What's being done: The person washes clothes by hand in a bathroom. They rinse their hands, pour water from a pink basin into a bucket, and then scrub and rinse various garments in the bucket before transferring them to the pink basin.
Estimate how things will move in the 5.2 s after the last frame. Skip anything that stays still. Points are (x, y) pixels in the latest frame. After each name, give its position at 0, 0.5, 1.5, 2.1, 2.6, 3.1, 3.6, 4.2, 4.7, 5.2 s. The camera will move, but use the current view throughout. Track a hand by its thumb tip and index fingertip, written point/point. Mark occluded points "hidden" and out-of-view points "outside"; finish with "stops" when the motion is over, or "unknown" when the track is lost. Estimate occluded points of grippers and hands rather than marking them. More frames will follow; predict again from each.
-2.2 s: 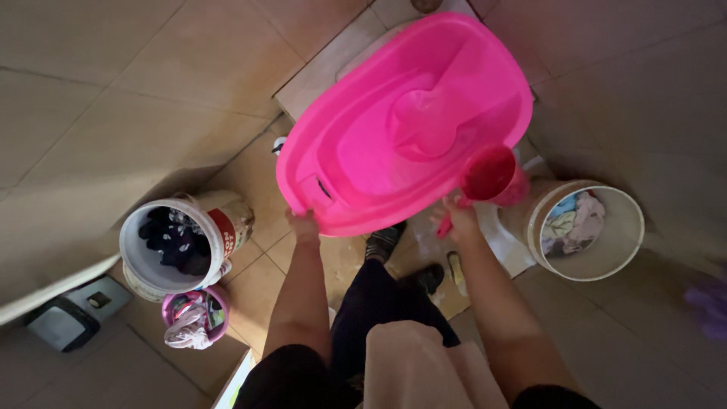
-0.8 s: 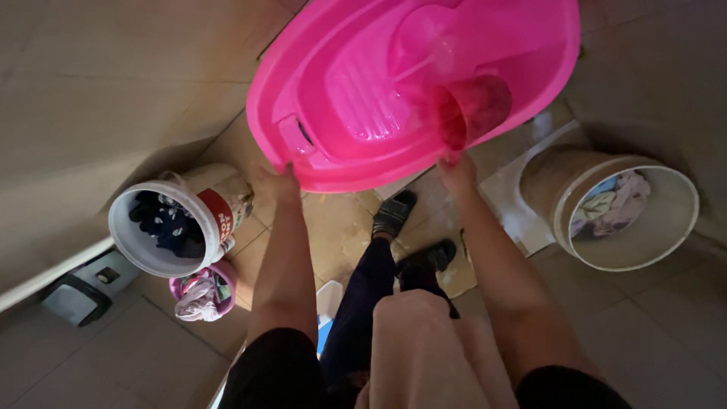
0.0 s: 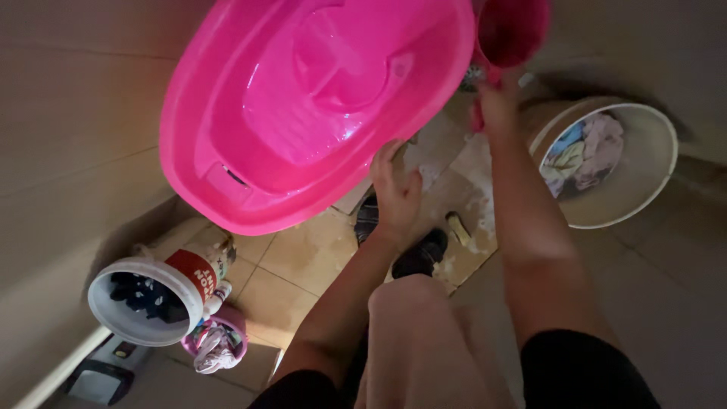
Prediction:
pink-red water dipper: (511, 30) (470, 33) (494, 0) (494, 0) (494, 0) (494, 0) (494, 0) (494, 0) (494, 0) hidden
left hand: (414, 172)/(399, 145) (415, 168)/(410, 146) (434, 184)/(435, 158) (579, 252)/(596, 228) outside (617, 334)/(636, 286) (269, 389)/(260, 359) outside outside outside
right hand: (480, 84)/(488, 69) (467, 55)/(471, 45) (469, 160)/(475, 150) (677, 290)/(678, 270) outside outside/(689, 306) outside outside outside outside

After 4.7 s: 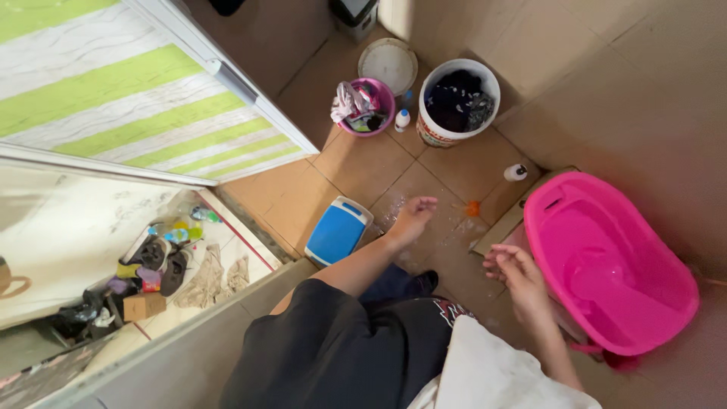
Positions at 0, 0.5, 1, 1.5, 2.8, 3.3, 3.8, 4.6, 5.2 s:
pale pink cloth: (348, 101) (348, 101) (348, 101) (348, 101) (348, 101) (341, 78) (367, 116) (350, 141) (350, 144)
white pouch with red print: hidden hidden hidden hidden hidden hidden (340, 74) (346, 88) (371, 78)
left hand: (429, 208)/(434, 199) (440, 215)/(442, 202) (446, 214)/(446, 202) (438, 213)/(438, 200) (377, 123)/(373, 119) (374, 133)/(368, 133) (366, 132)/(367, 130) (355, 145)/(353, 145) (356, 151)/(353, 151)
right hand: (502, 255)/(493, 248) (543, 244)/(533, 238) (545, 242)/(534, 236) (535, 243)/(526, 239) (393, 99)/(393, 97) (345, 76)/(347, 66) (380, 111)/(372, 112) (354, 100)/(348, 87) (383, 69)/(385, 69)

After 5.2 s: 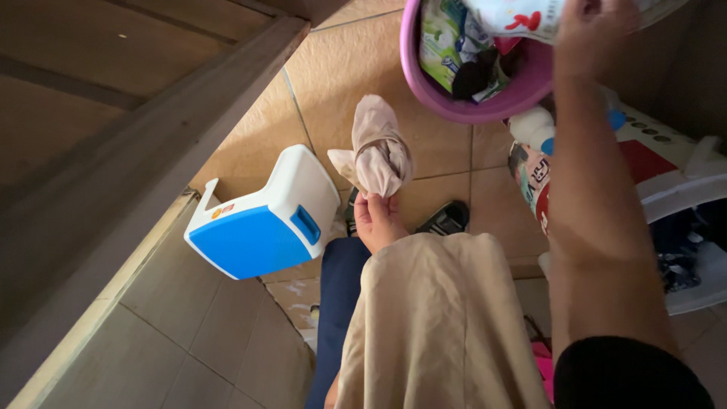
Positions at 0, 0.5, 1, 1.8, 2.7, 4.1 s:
white pouch with red print: (528, 16) (634, 29) (471, 32) hidden hidden hidden
strip of pink detergent sachets: outside outside outside outside (464, 5) (560, 64)
green detergent pouch: (440, 43) (440, 43) (440, 43) (440, 43) (440, 43) (438, 93)
left hand: (371, 195)/(369, 185) (376, 196)/(374, 186) (368, 184)/(366, 175) (368, 201)/(366, 194) (376, 205)/(374, 197) (374, 210)/(373, 202)
right hand: outside (662, 46)/(665, 51) (524, 78)/(532, 79) outside (450, 18)/outside (452, 68)/(456, 28)

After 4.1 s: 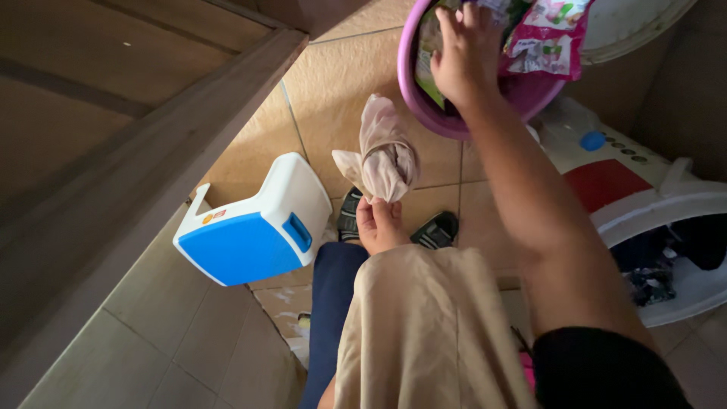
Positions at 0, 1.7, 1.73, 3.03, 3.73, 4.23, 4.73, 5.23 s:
white paint bucket with red label: (647, 227) (647, 227) (647, 227) (647, 227) (647, 227) (647, 227) (647, 227) outside
pale pink cloth: (383, 153) (374, 149) (373, 149) (373, 141) (367, 148) (345, 155) (366, 114) (494, 15)
strip of pink detergent sachets: (545, 41) (545, 41) (545, 41) hidden (514, 27) (385, 35) outside outside
green detergent pouch: (432, 57) hidden hidden outside stops
blue and white packet: hidden (456, 53) (456, 53) (504, 13) (402, 31) (402, 31) (402, 31) hidden
left hand: (376, 200)/(373, 193) (369, 195)/(365, 187) (369, 194)/(365, 186) (371, 188)/(366, 180) (369, 191)/(366, 184) (346, 191)/(342, 184) (382, 169)/(373, 154) (579, 171)/(566, 127)

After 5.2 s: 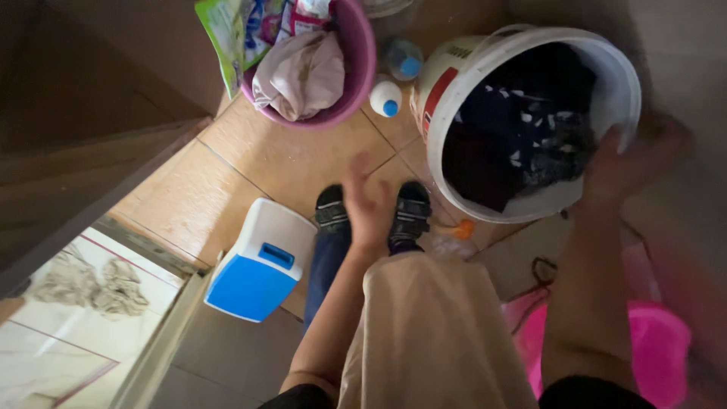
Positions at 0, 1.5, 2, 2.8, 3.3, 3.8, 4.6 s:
white paint bucket with red label: (528, 120) (567, 152) (565, 229) stops
left hand: (385, 181)/(361, 155) (457, 183)/(444, 159) (450, 143)/(433, 111) (414, 269)/(400, 246) (409, 313)/(388, 290) outside/(334, 391) outside
right hand: (620, 133)/(649, 120) (629, 174)/(662, 178) (496, 131)/(545, 102) (491, 241)/(515, 218) (457, 330)/(465, 306) outside outside

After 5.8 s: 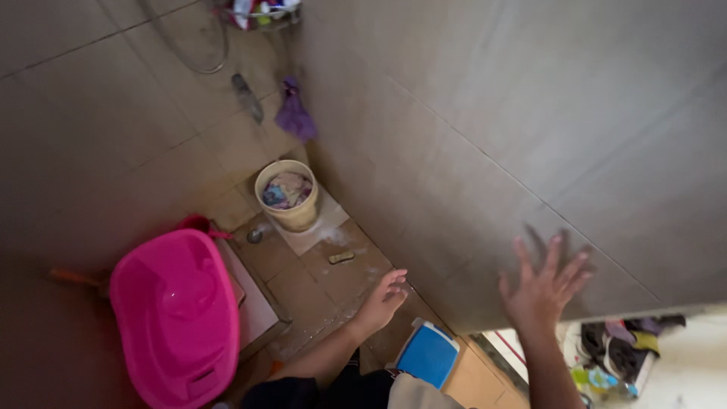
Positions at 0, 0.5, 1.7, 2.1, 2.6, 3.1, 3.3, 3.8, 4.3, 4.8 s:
left hand: (405, 296)/(405, 275) (420, 249)/(418, 229) (352, 266)/(346, 247) (325, 276)/(317, 257) (280, 279)/(270, 263) (263, 271)/(256, 255) (261, 261)/(254, 243) (265, 255)/(259, 238) (280, 226)/(277, 208) (297, 188)/(295, 172)
right hand: (502, 278)/(521, 244) (553, 247)/(566, 226) (470, 239)/(494, 203) (380, 285)/(367, 248) (347, 269)/(334, 235) (321, 223)/(316, 192) (314, 256)/(306, 230) (328, 262)/(318, 240) (386, 141)/(392, 120) (361, 144)/(364, 128)

